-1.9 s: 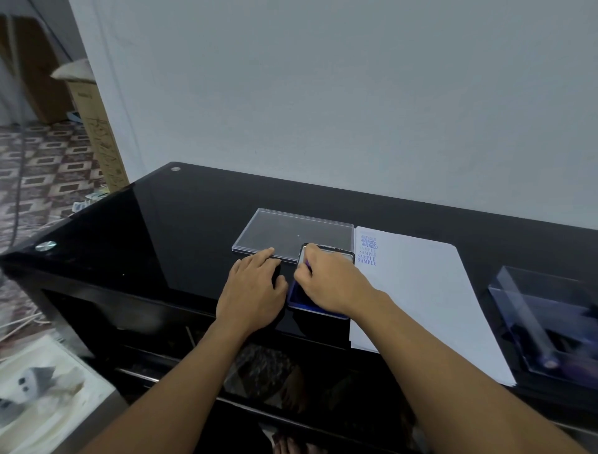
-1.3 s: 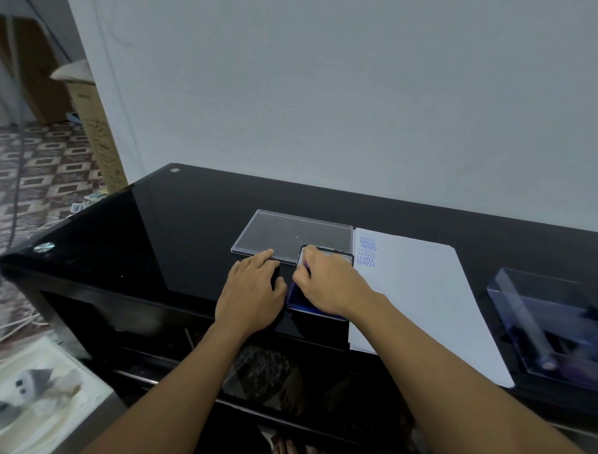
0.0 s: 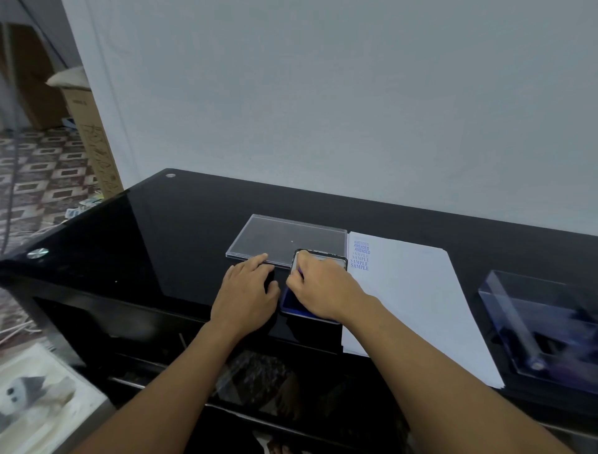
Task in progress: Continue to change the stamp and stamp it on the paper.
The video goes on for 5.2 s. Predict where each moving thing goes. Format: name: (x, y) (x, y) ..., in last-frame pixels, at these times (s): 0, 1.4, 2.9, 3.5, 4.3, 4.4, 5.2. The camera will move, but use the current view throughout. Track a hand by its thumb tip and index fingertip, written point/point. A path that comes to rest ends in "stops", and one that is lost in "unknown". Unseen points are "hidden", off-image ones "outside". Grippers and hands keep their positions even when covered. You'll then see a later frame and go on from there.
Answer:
black rubber stamp with purple handle: (301, 273) (371, 254) (360, 260) stops
left hand: (273, 279)/(272, 264) (330, 239)/(327, 225) (333, 245)/(328, 255) (332, 247)/(328, 259) (331, 246)/(325, 260) (331, 246)/(325, 260) (334, 244)/(331, 258)
right hand: (293, 269)/(304, 276) (372, 234)/(375, 246) (355, 251)/(366, 257) stops

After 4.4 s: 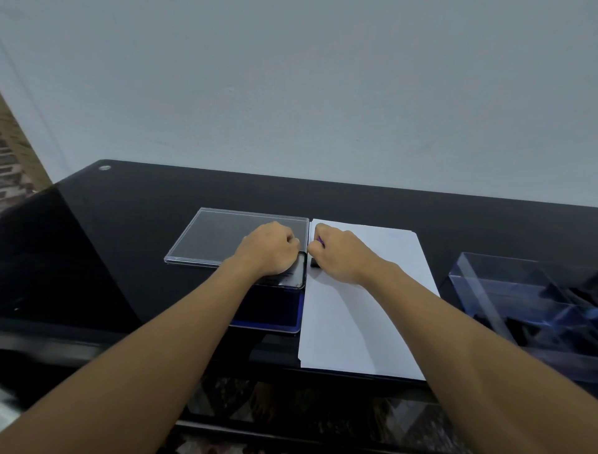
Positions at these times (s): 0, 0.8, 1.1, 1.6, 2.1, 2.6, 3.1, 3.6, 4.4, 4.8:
black rubber stamp with purple handle: (319, 255) (318, 254) (318, 254) (329, 247) (335, 237) (276, 273) (255, 273) (250, 277) stops
left hand: (289, 239)/(282, 256) (291, 237)/(289, 253) (288, 235)/(288, 247) (268, 224)/(273, 223) (245, 230)/(249, 224) (226, 266)/(227, 250) (220, 280)/(218, 255) stops
right hand: (317, 242)/(326, 250) (317, 243)/(327, 250) (317, 243)/(326, 251) (325, 234)/(331, 243) (333, 219)/(338, 227) (272, 254)/(284, 264) (244, 270)/(254, 278) stops

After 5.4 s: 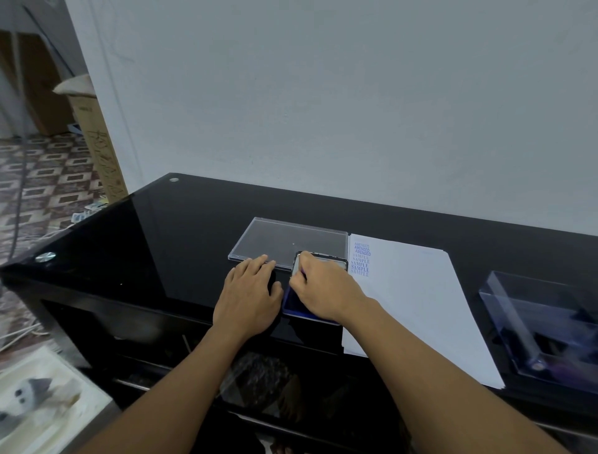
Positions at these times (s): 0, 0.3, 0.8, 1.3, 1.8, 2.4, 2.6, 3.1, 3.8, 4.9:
black rubber stamp with purple handle: (303, 275) (303, 275) (303, 275) (303, 275) (304, 272) (365, 247) (371, 255) (364, 267) (357, 268) (357, 267)
left hand: (276, 278)/(271, 257) (276, 278)/(271, 256) (277, 279)/(272, 256) (277, 278)/(271, 257) (275, 275)/(271, 256) (320, 237)/(319, 225) (332, 238)/(332, 231) (328, 243)/(326, 256) (327, 245)/(326, 260) (327, 247)/(329, 261)
right hand: (296, 270)/(305, 277) (295, 270)/(304, 277) (295, 270)/(303, 276) (295, 270)/(304, 276) (296, 268)/(303, 276) (364, 232)/(368, 239) (368, 240)/(373, 248) (358, 253)/(368, 260) (355, 258)/(364, 265) (356, 258)/(366, 264)

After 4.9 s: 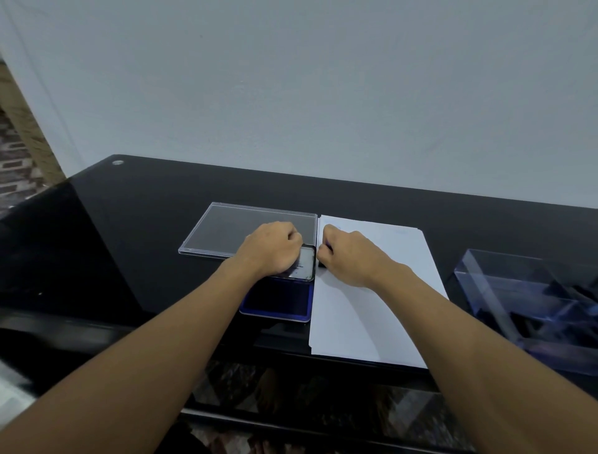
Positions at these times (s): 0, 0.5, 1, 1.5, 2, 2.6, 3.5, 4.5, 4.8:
black rubber stamp with purple handle: (326, 254) (326, 254) (326, 254) (325, 255) (349, 229) (349, 223) (276, 275) (276, 276) (279, 280)
left hand: (292, 233)/(295, 249) (292, 233)/(294, 249) (290, 231)/(294, 246) (286, 226)/(290, 243) (266, 217)/(274, 224) (250, 220)/(257, 217) (237, 276)/(236, 255) (229, 280)/(237, 260) (229, 280)/(237, 259)
right hand: (325, 245)/(335, 250) (324, 244)/(334, 250) (325, 241)/(333, 247) (325, 242)/(335, 250) (348, 211)/(356, 219) (345, 210)/(354, 215) (268, 274)/(278, 274) (269, 274)/(278, 276) (271, 277)/(281, 279)

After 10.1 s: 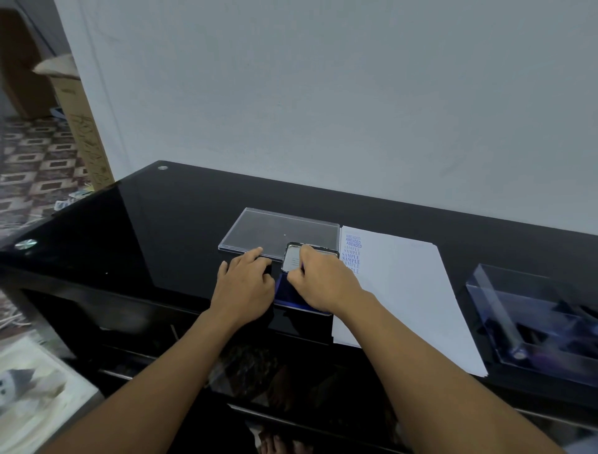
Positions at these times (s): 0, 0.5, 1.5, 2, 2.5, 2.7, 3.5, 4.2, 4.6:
black rubber stamp with purple handle: (302, 270) (303, 273) (367, 255) (357, 263) (351, 264) (348, 267) stops
left hand: (264, 274)/(270, 261) (270, 263)/(275, 253) (314, 240)/(316, 229) (321, 236)/(322, 231) (323, 238)/(324, 236) (323, 240)/(325, 239) (323, 241)/(325, 250) (322, 243)/(326, 250) (322, 246)/(324, 254)
right hand: (296, 267)/(307, 270) (299, 269)/(309, 271) (367, 241)/(376, 248) (352, 248)/(362, 258) (347, 251)/(357, 260) stops

